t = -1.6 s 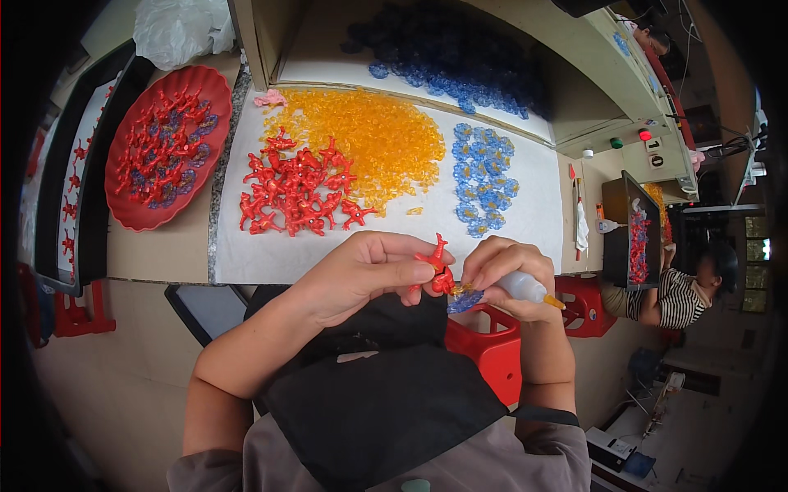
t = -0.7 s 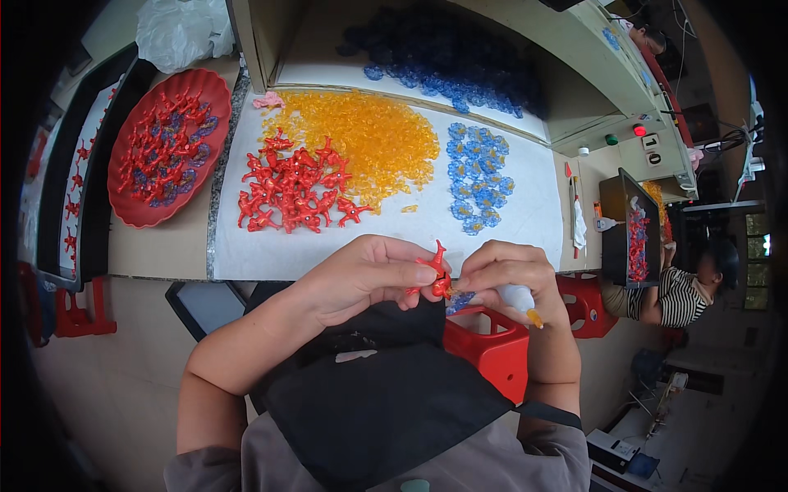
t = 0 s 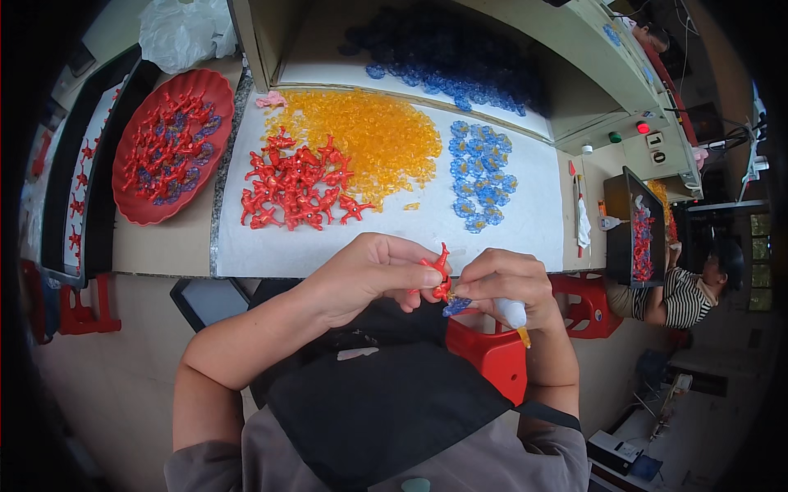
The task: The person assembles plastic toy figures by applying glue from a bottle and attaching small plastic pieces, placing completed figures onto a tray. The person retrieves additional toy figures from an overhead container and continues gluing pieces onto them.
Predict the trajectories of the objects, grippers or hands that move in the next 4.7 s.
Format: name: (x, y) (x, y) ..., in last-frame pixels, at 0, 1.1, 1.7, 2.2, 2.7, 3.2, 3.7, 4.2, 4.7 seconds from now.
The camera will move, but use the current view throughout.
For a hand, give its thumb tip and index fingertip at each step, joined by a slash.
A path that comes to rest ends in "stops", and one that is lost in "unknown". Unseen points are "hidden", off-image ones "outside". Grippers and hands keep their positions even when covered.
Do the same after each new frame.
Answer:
white glue bottle with orange nozzle: (511, 312) (517, 316) (518, 301) (505, 304) (501, 310) (496, 305) (460, 259) (461, 258) (463, 277)
red toy figure: (440, 273) (449, 273) (448, 263) (438, 263) (437, 268) (436, 264) (257, 181) (86, 127) hidden
translucent blue base with yellow peg: (456, 305) (464, 308) (470, 295) (458, 295) (455, 299) (449, 295) (286, 193) (96, 124) hidden
left hand: (435, 276)/(441, 273) (447, 280)/(453, 280) (450, 284)/(455, 268) (442, 283)/(445, 273) (440, 288)/(443, 279) (440, 283)/(443, 274) (255, 202)/(260, 182) (94, 130)/(88, 125) (106, 127)/(102, 124)
right hand: (467, 305)/(461, 292) (471, 310)/(468, 295) (465, 298)/(470, 274) (458, 296)/(460, 277) (458, 301)/(456, 283) (454, 295)/(453, 278) (421, 258)/(431, 223) (434, 256)/(440, 231) (432, 267)/(438, 244)

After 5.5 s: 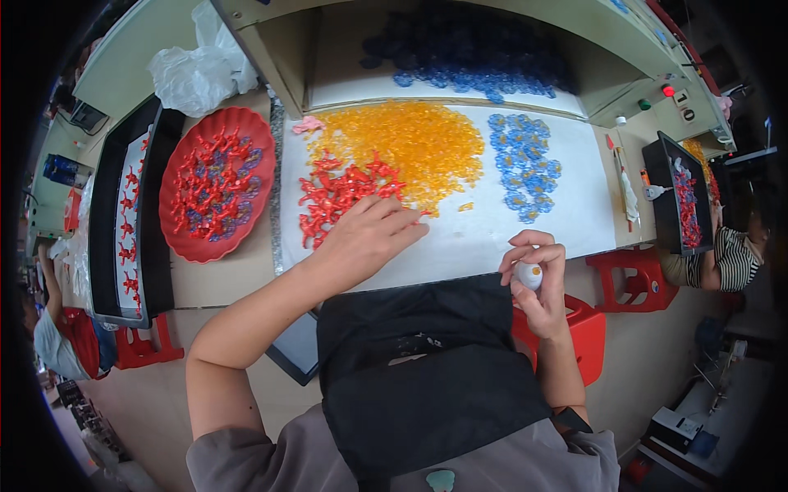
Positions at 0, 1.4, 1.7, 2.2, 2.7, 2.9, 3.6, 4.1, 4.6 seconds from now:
white glue bottle with orange nozzle: (528, 274) (565, 324) (561, 323) (557, 322) (570, 321) (562, 320) (557, 314) (572, 246) (547, 241)
red toy figure: hidden hidden (479, 245) (480, 246) (475, 243) (474, 243) (472, 238) (414, 209) (438, 220)
right hand: (518, 281)/(529, 257) (527, 349)/(577, 317) (523, 349)/(574, 315) (520, 341)/(567, 313) (530, 346)/(581, 313) (522, 338)/(576, 313) (524, 327)/(572, 304) (556, 242)/(560, 228) (541, 239)/(536, 221)

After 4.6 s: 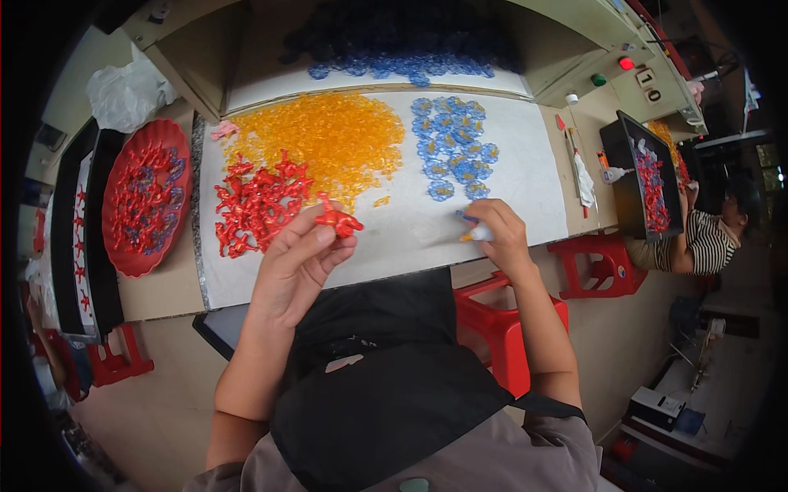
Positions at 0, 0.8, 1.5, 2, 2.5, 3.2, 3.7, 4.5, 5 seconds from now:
white glue bottle with orange nozzle: (481, 232) (498, 287) (500, 288) (496, 287) (492, 291) (489, 294) (487, 302) (480, 306) (473, 309)
red toy figure: (337, 220) (403, 256) (411, 257) (410, 256) (411, 257) (420, 263) (422, 271) (412, 267) (414, 269)
translucent blue base with yellow peg: (468, 218) (401, 302) (400, 303) (400, 300) (400, 298) (414, 299) (418, 307) (416, 302) (411, 305)
left hand: (324, 230)/(336, 205) (389, 262)/(406, 243) (400, 268)/(413, 250) (402, 264)/(416, 251) (403, 262)/(416, 252) (412, 268)/(423, 263) (415, 275)/(424, 271) (404, 272)/(415, 264) (409, 274)/(417, 267)
right hand: (477, 230)/(466, 211) (445, 296)/(445, 282) (447, 296)/(445, 282) (446, 293)/(443, 276) (447, 293)/(435, 277) (451, 293)/(441, 281) (451, 301)/(441, 289) (443, 299)/(438, 287) (442, 300)/(434, 292)

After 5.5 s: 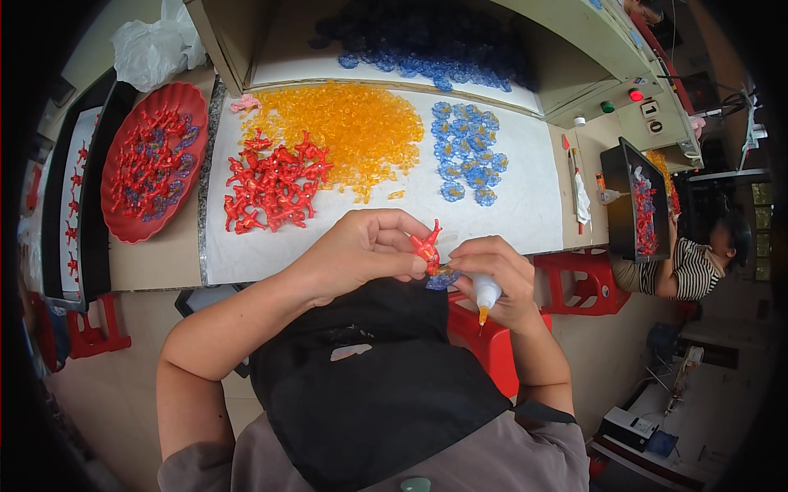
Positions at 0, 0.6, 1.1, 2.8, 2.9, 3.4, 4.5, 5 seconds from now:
white glue bottle with orange nozzle: (486, 290) (485, 290) (485, 285) (399, 247) (338, 246) (417, 230) (482, 273) (491, 260)
red toy figure: (427, 248) (423, 248) (423, 246) (330, 215) (268, 210) (79, 125) hidden hidden
translucent blue base with yellow peg: (441, 280) (438, 280) (440, 276) (352, 244) (296, 244) hidden hidden hidden
left hand: (424, 263)/(429, 245) (426, 271)/(428, 251) (427, 270)/(430, 249) (335, 241)/(343, 215) (270, 237)/(285, 210) (85, 123)/(80, 119) (321, 183)/(329, 163) (321, 158)/(319, 128)
right hand: (451, 279)/(454, 263) (448, 281)/(445, 267) (449, 279)/(448, 264) (364, 245)/(354, 230) (302, 246)/(290, 227) (384, 226)/(394, 185) (460, 271)/(483, 229) (482, 268)/(490, 241)

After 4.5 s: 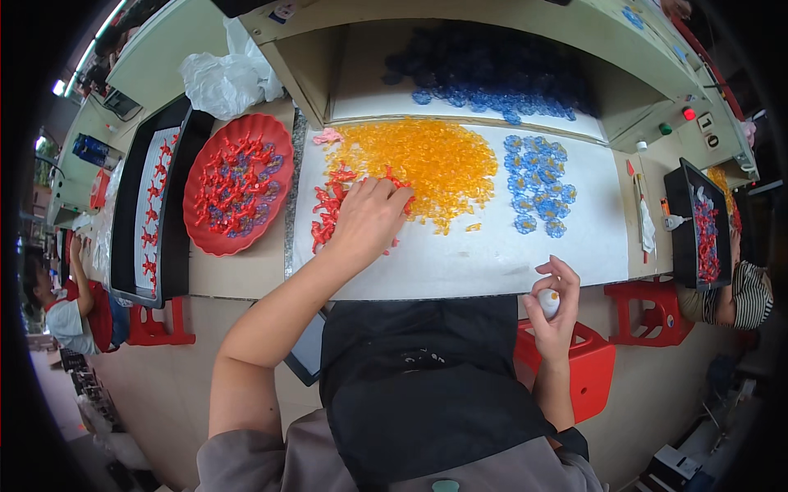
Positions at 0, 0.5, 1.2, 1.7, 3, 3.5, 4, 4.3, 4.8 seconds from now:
white glue bottle with orange nozzle: (549, 301) (557, 289) (580, 340) (546, 342) (553, 341) (539, 333) (598, 301) (572, 272) (537, 258)
red toy figure: (400, 191) (402, 179) (462, 250) (463, 253) (463, 256) (464, 257) (418, 226) (401, 215) (415, 226)
translucent blue base with yellow peg: (524, 224) (524, 224) (524, 224) (524, 224) (524, 224) (524, 224) (524, 224) (524, 224) (531, 243)
left hand: (404, 212)/(412, 194) (404, 190)/(402, 162) (454, 261)/(460, 240) (457, 265)/(464, 241) (450, 259)/(464, 240) (450, 259)/(464, 243) (400, 232)/(415, 212) (385, 220)/(396, 199) (401, 230)/(413, 212)
right hand: (529, 299)/(552, 260) (548, 297)/(557, 271) (543, 366)/(607, 329) (499, 360)/(561, 336) (506, 358)/(572, 336) (494, 348)/(555, 327) (574, 296)/(611, 293) (552, 265)/(560, 247) (536, 256)/(529, 236)

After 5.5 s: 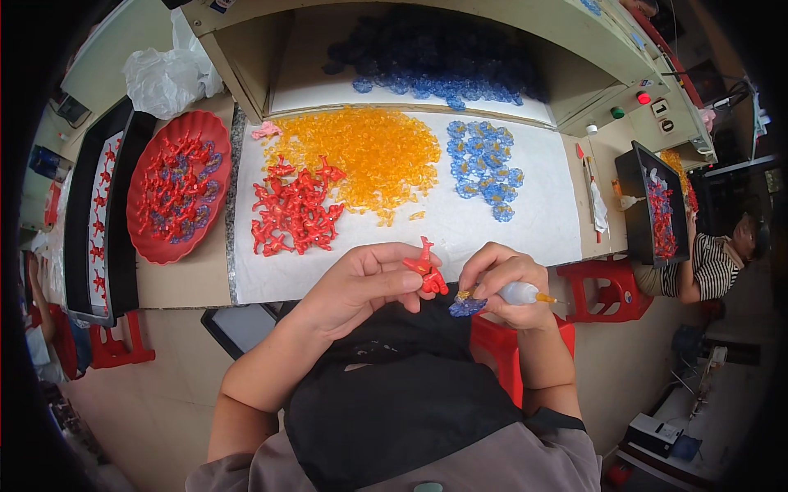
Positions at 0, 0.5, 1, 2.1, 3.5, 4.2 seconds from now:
white glue bottle with orange nozzle: (520, 293) (514, 294) (516, 293) (511, 302) (502, 303) (490, 303)
red toy figure: (426, 269) (439, 277) (444, 275) (441, 277) (436, 269) (422, 269)
translucent blue base with yellow peg: (467, 306) (461, 308) (462, 305) (460, 306) (442, 300) (421, 303)
left hand: (415, 278)/(434, 263) (429, 285)/(446, 273) (437, 281)/(448, 274) (436, 282)/(447, 279) (437, 293)/(442, 271) (427, 294)/(431, 272)
right hand: (470, 305)/(477, 295) (468, 312)/(475, 299) (474, 308)/(479, 296) (470, 309)/(463, 294) (459, 301)/(454, 285) (448, 302)/(442, 286)

